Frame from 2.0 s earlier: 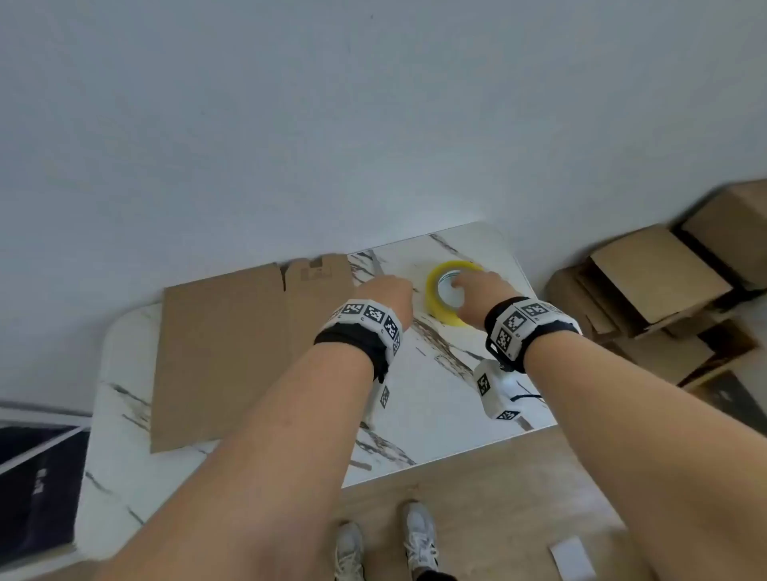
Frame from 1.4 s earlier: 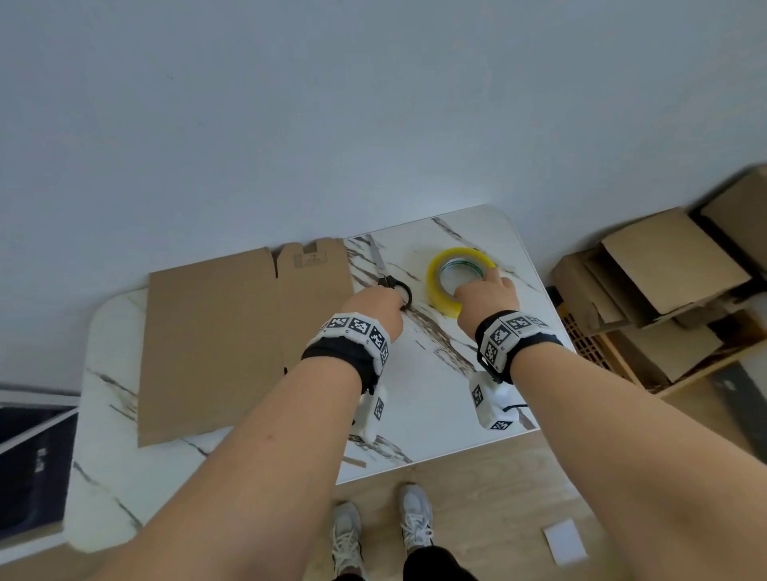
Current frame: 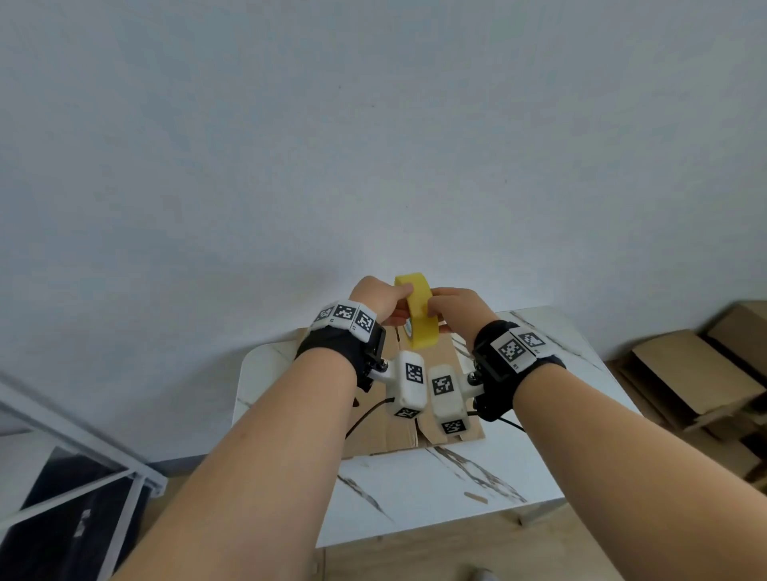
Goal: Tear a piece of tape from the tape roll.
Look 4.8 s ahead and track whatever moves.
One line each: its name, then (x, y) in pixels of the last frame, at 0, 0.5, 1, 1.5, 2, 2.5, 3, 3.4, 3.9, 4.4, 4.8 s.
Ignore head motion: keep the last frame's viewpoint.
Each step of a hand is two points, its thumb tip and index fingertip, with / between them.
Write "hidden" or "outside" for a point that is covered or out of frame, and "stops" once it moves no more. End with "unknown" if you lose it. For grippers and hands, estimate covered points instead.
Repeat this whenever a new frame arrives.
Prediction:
yellow tape roll: (417, 310) (405, 295) (403, 289) (403, 295) (404, 295) (407, 296) (410, 290) (410, 288) stops
left hand: (411, 289)/(405, 304) (393, 269)/(391, 288) (394, 270)/(390, 281) (396, 280)/(394, 287) (392, 274)/(389, 283) (402, 280)/(396, 287) (390, 271)/(388, 278) (405, 275)/(386, 255) (393, 266)/(389, 260) (413, 273)/(406, 251) (399, 260)/(395, 249)
right hand: (432, 316)/(415, 305) (414, 296)/(403, 302) (418, 295)/(411, 296) (409, 293)/(404, 294) (414, 296)/(409, 298) (413, 291)/(412, 294) (422, 300)/(426, 298) (419, 288)/(416, 292) (427, 294)/(422, 294) stops

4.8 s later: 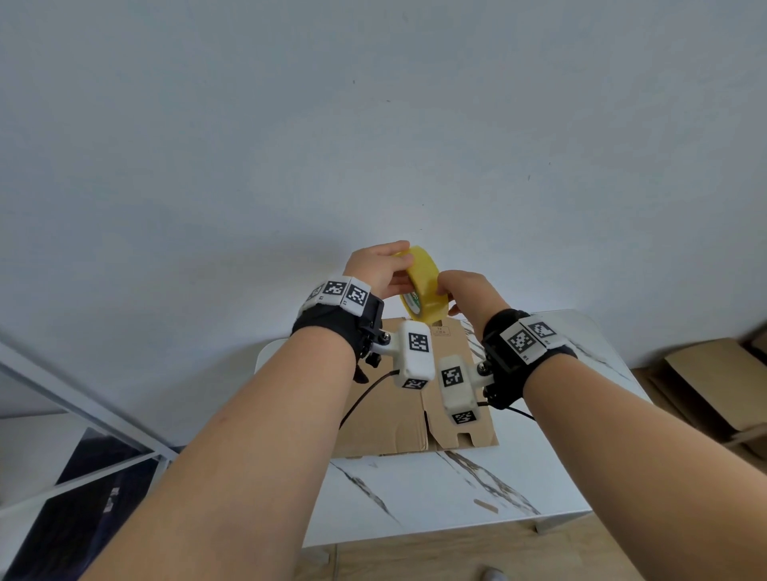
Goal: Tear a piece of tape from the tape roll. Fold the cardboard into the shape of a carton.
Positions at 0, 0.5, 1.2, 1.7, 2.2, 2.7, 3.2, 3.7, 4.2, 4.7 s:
yellow tape roll: (423, 285) (430, 292) (429, 291) (435, 290) (442, 301) (444, 304) (457, 309) (513, 331) (560, 344) (575, 360)
left hand: (412, 262)/(408, 249) (429, 275)/(425, 254) (424, 264)/(415, 255) (428, 266)/(420, 254) (416, 265)/(422, 268) (427, 280)/(429, 278) (429, 283)/(433, 289) (487, 304)/(492, 308) (501, 319)/(514, 308) (492, 350)/(500, 345)
right hand: (440, 293)/(435, 294) (443, 286)/(444, 293) (445, 291)/(444, 295) (452, 298)/(452, 301) (440, 302)/(436, 295) (440, 303)/(437, 298) (454, 309)/(450, 302) (507, 320)/(508, 329) (549, 347)/(561, 352) (553, 379)/(562, 382)

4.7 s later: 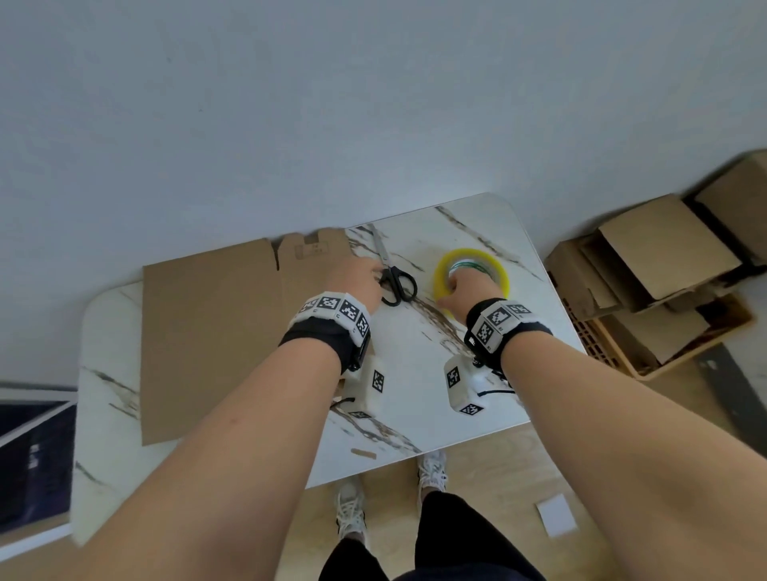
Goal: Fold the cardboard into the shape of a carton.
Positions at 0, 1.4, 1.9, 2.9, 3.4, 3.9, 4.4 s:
yellow tape roll: (471, 274) (453, 305) stops
brown cardboard carton: (240, 329) (256, 328) (205, 322) (179, 344) (228, 366) (233, 367) (214, 371)
left hand: (364, 278)/(381, 265) (242, 325)/(249, 300) (123, 262)/(131, 237) (107, 255)/(132, 222) (134, 308)/(71, 274) (126, 344)/(88, 274) (83, 339)/(137, 295)
right hand: (447, 299)/(454, 303) (341, 290)/(347, 287) (338, 277)/(344, 247) (227, 249)/(219, 259) (255, 268)/(252, 269) (299, 256)/(292, 256) (257, 262)/(259, 251)

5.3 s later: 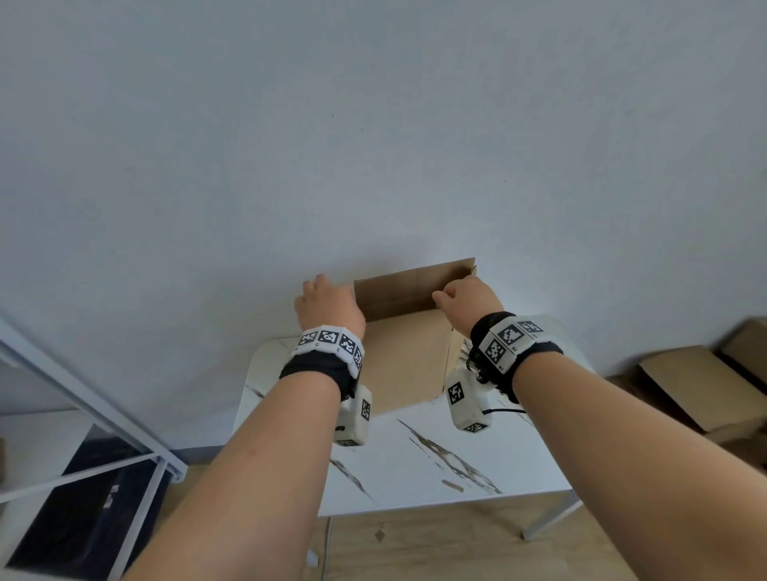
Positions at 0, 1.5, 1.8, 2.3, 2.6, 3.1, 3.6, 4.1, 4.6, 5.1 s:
left hand: (345, 302)/(353, 307) (350, 312)/(348, 339) (348, 306)/(345, 328) (359, 311)/(332, 313) (355, 332)/(323, 309) (370, 337)/(357, 322) (370, 339)/(350, 317) (374, 335)/(345, 297) (363, 333)/(356, 313) (403, 336)/(369, 312)
right hand: (442, 292)/(453, 312) (438, 313)/(432, 316) (431, 311)/(432, 312) (431, 309)/(443, 323) (430, 326)/(446, 311) (445, 333)/(459, 329) (442, 313)/(441, 263) (427, 311)/(422, 312) (427, 322)/(418, 299) (416, 338)/(429, 328)

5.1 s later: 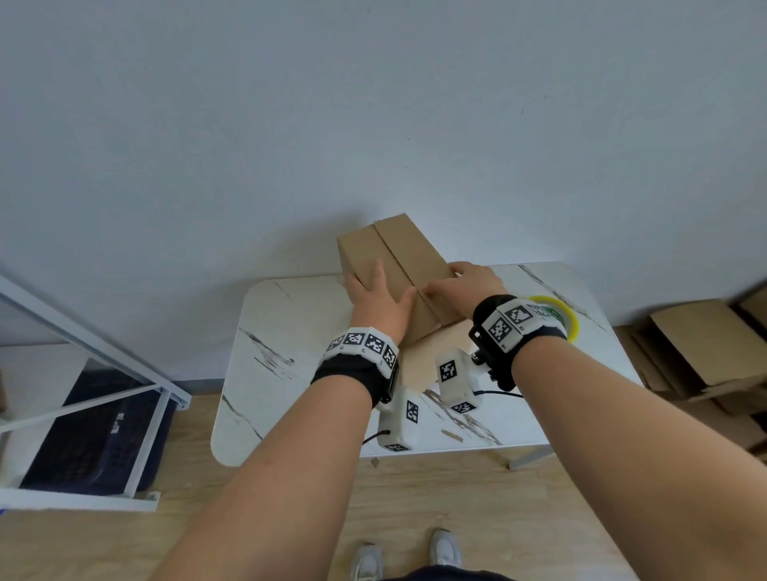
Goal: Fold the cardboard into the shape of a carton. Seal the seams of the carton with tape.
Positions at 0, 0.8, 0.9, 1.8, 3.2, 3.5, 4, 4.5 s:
yellow tape roll: (554, 317) (554, 317) (554, 317) (554, 317) (600, 306) (586, 307) (601, 295) (728, 227)
brown cardboard carton: (405, 290) (412, 295) (412, 297) (427, 272) (436, 259) stops
left hand: (410, 285)/(372, 255) (409, 283)/(385, 251) (407, 284)/(384, 251) (408, 257)/(408, 239) (513, 314)/(517, 297) (499, 318)/(503, 308) (512, 286)/(519, 272) (573, 217)/(550, 196)
right hand: (424, 287)/(439, 276) (438, 277)/(456, 265) (434, 278)/(451, 265) (449, 270)/(464, 269) (562, 335)/(552, 316) (544, 343)/(538, 331) (562, 318)/(558, 318) (602, 242)/(585, 244)

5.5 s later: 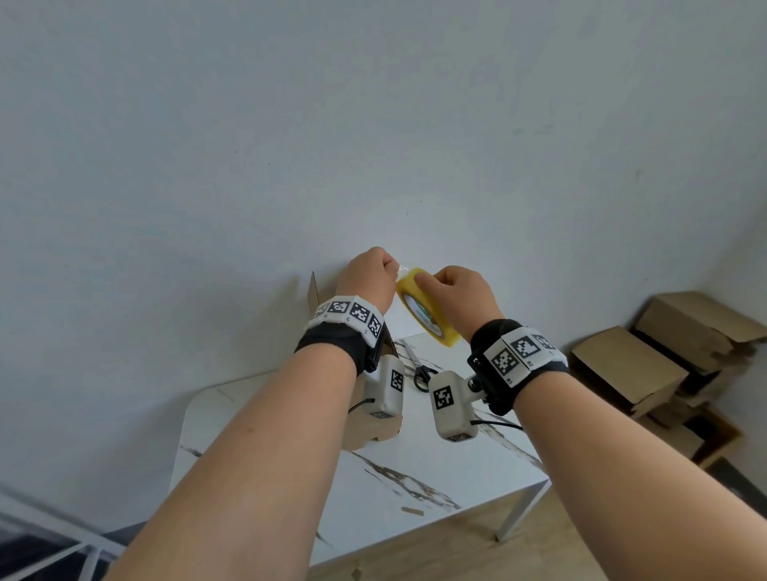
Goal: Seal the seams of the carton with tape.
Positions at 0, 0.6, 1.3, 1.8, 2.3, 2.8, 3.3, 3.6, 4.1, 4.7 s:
yellow tape roll: (428, 307) (442, 335) (397, 308) (368, 319) (371, 315) (373, 321) (369, 334) (371, 336) (363, 341) (360, 340)
brown cardboard carton: (366, 413) (366, 413) (351, 347) (340, 348) (346, 345) (347, 360) (347, 386) (351, 386) (355, 390) (355, 393)
left hand: (388, 259)/(392, 268) (402, 256)/(403, 263) (313, 318)/(326, 292) (327, 331)/(327, 315) (330, 318)/(332, 291) (336, 334)/(319, 316) (323, 352)/(300, 340) (326, 348)/(314, 336) (328, 349)/(318, 337) (317, 310)/(320, 310)
right hand: (423, 276)/(433, 296) (434, 294)/(425, 295) (394, 260)/(394, 269) (360, 276)/(362, 285) (364, 275)/(365, 284) (357, 283)/(359, 291) (349, 295)/(352, 302) (350, 296)/(353, 304) (334, 308)/(342, 312) (332, 310)/(339, 313)

